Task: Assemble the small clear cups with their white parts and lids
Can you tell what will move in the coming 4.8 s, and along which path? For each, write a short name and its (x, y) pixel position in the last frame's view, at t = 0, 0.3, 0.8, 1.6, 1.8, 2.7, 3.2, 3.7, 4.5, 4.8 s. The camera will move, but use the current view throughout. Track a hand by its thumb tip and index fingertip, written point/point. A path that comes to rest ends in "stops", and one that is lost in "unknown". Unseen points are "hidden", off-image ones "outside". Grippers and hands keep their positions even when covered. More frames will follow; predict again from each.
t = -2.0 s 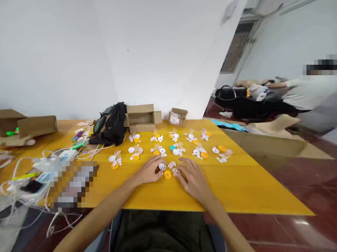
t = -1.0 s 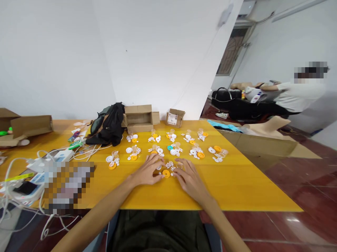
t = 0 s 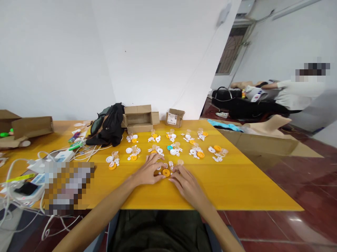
orange round lid: (166, 172) (166, 173) (171, 173) (170, 180) (168, 181) stops
left hand: (164, 177)/(168, 171) (165, 178)/(168, 172) (172, 178)/(172, 172) (169, 186)/(172, 180) (166, 187)/(170, 181) (160, 179)/(165, 173) (159, 174)/(161, 176) (161, 175)/(160, 178) (168, 186)/(169, 179) (169, 185)/(170, 182)
right hand: (172, 178)/(169, 180) (173, 180)/(171, 178) (180, 174)/(177, 176) (176, 175)/(177, 181) (175, 177)/(175, 182) (177, 174)/(171, 175) (174, 175)/(169, 176) (174, 174)/(169, 176) (175, 174)/(170, 177) (173, 177)/(169, 181)

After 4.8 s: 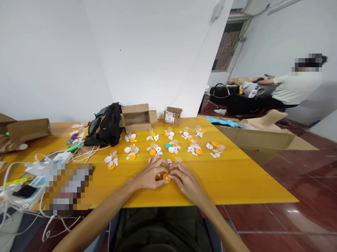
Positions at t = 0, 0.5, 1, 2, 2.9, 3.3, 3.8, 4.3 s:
small white gear: hidden hidden hidden hidden (158, 175) (159, 174) (164, 175) (166, 175)
left hand: (168, 183)/(169, 179) (169, 184)/(169, 178) (169, 184)/(168, 178) (168, 184)/(168, 177) (159, 176)/(160, 178) (161, 177)/(159, 179) (167, 174)/(166, 179) (165, 174)/(166, 179)
right hand: (172, 174)/(168, 178) (171, 175)/(168, 179) (171, 175)/(167, 179) (171, 176)/(166, 180) (171, 180)/(165, 175) stops

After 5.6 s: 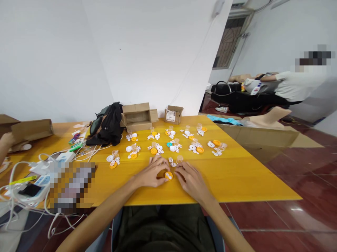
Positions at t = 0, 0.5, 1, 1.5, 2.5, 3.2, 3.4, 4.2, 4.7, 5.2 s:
right hand: (177, 171)/(174, 174) (178, 170)/(174, 173) (178, 171)/(175, 175) (177, 171)/(172, 172) (173, 172)/(168, 174) stops

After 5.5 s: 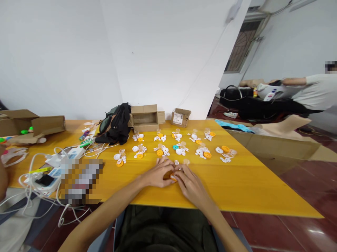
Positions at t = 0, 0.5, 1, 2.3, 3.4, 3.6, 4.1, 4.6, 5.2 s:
white round cap: hidden hidden hidden (163, 164) (173, 172) (173, 173) (173, 175) (172, 174) (164, 167)
left hand: (174, 182)/(175, 178) (174, 183)/(175, 177) (174, 183)/(176, 177) (164, 169)/(166, 164) (176, 178)/(175, 173) (177, 180)/(176, 175) (176, 181)/(177, 175) (174, 180)/(176, 176) (164, 171)/(167, 168)
right hand: (178, 176)/(172, 176) (178, 175)/(173, 177) (178, 175)/(173, 177) (174, 179)/(173, 173) (175, 181)/(174, 170) (174, 182)/(174, 169) (173, 181)/(175, 170) (174, 181)/(175, 172) (178, 173)/(178, 170)

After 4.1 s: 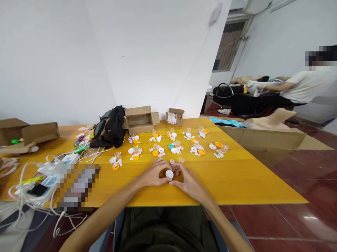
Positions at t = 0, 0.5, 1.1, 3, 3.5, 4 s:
white round cap: (170, 174) (169, 174) (161, 167) hidden hidden hidden
left hand: (172, 181)/(173, 175) (170, 180)/(172, 175) (160, 171)/(164, 168) (167, 165)/(168, 168) (166, 164)/(167, 167) (164, 163)/(167, 164)
right hand: (170, 181)/(171, 170) (170, 181)/(171, 171) (174, 173)/(174, 169) (177, 169)/(174, 169) unknown

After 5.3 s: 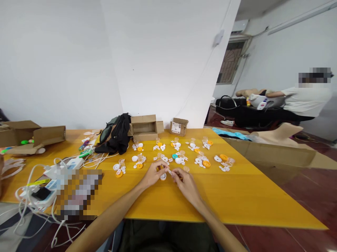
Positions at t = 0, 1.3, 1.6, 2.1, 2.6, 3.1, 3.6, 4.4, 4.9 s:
small clear cup: (186, 170) hidden hidden (165, 163) (165, 168) (166, 166) (166, 164) (166, 165) (166, 167)
left hand: (170, 168)/(170, 170) (168, 166)/(167, 167) (168, 165)/(166, 166) (166, 163)/(164, 164) (167, 164)/(165, 165) (169, 167)/(167, 165) (167, 165)/(167, 164) (168, 168)/(167, 165) (168, 169)/(167, 167)
right hand: (171, 171)/(171, 177) (179, 169)/(175, 172) (173, 168)/(169, 170) (165, 164)/(163, 167) (165, 165)/(164, 166) (168, 164)/(166, 165) (168, 164)/(167, 165) (168, 165)/(166, 165) (166, 167)/(166, 166)

